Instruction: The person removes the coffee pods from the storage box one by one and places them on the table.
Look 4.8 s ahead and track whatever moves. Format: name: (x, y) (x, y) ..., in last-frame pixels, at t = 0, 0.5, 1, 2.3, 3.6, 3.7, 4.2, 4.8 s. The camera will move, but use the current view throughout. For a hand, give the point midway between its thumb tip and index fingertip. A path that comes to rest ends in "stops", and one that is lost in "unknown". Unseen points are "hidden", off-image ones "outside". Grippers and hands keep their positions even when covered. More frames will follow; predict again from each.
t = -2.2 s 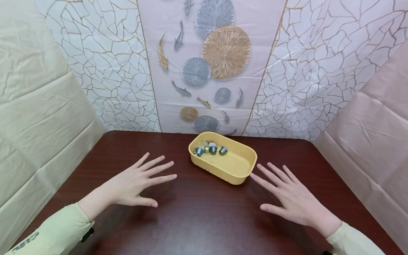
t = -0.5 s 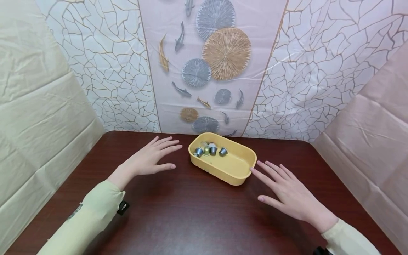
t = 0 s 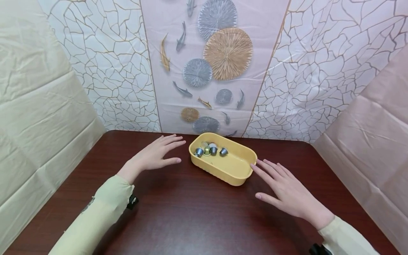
yellow plastic storage box: (223, 159) (223, 159) (223, 159) (223, 160) (219, 164) (218, 164) (216, 168) (213, 171)
left hand: (187, 151) (192, 149) (196, 146) (197, 147) (191, 158) (191, 158) (188, 161) (184, 168)
right hand: (257, 180) (251, 174) (248, 173) (243, 175) (238, 173) (237, 173) (234, 177) (231, 176)

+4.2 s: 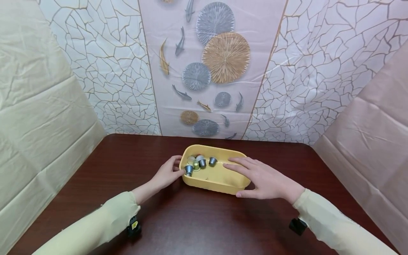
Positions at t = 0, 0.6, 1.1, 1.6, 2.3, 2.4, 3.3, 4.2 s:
yellow plastic storage box: (215, 170) (212, 173) (209, 175) (205, 179) (198, 185) (197, 186) (196, 187) (193, 189)
left hand: (188, 163) (184, 170) (181, 174) (175, 178) (168, 184) (166, 186) (163, 187) (164, 188)
right hand: (233, 179) (230, 178) (229, 179) (226, 181) (221, 182) (220, 182) (216, 185) (201, 170)

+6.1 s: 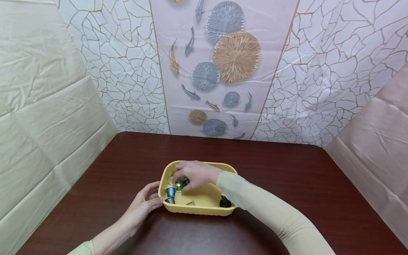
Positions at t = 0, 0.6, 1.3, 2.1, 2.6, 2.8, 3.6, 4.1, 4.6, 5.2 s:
green coffee pod: (178, 186) (180, 187) (182, 170) (191, 163) (199, 164) (201, 162) (213, 159) (224, 156) (235, 157) (243, 163)
right hand: (182, 188) (182, 186) (186, 171) (194, 162) (199, 164) (201, 163) (215, 159) (225, 156) (236, 157) (244, 163)

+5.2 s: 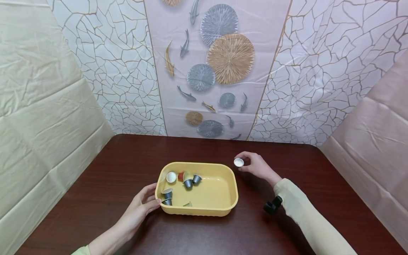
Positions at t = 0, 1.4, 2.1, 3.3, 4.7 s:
green coffee pod: (239, 163) (241, 169) stops
right hand: (240, 164) (243, 170) (245, 171) (245, 165) (213, 157)

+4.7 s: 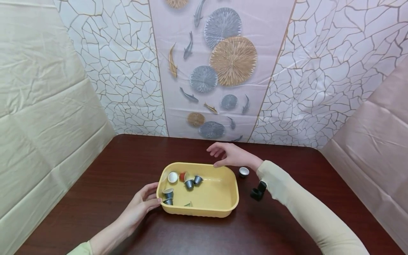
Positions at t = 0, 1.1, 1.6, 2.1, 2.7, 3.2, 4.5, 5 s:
green coffee pod: (173, 177) (173, 177) (173, 177) (173, 180) (174, 182) (176, 175) (183, 168) (186, 163)
right hand: (215, 158) (187, 164) (181, 174) (178, 181) (178, 183) (179, 177) (186, 169) (188, 164)

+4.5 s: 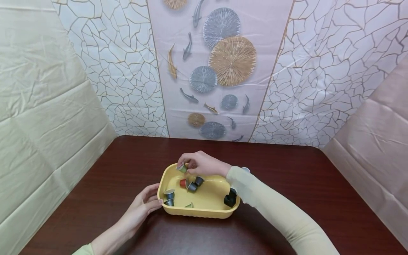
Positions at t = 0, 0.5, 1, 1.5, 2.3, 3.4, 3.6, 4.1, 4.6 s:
green coffee pod: (183, 169) (186, 164) (190, 163) (198, 164) (223, 169) (252, 162) (256, 162) (258, 167) (260, 172)
right hand: (186, 169) (189, 165) (193, 164) (201, 164) (225, 169) (254, 163) (257, 163) (260, 167) (262, 171)

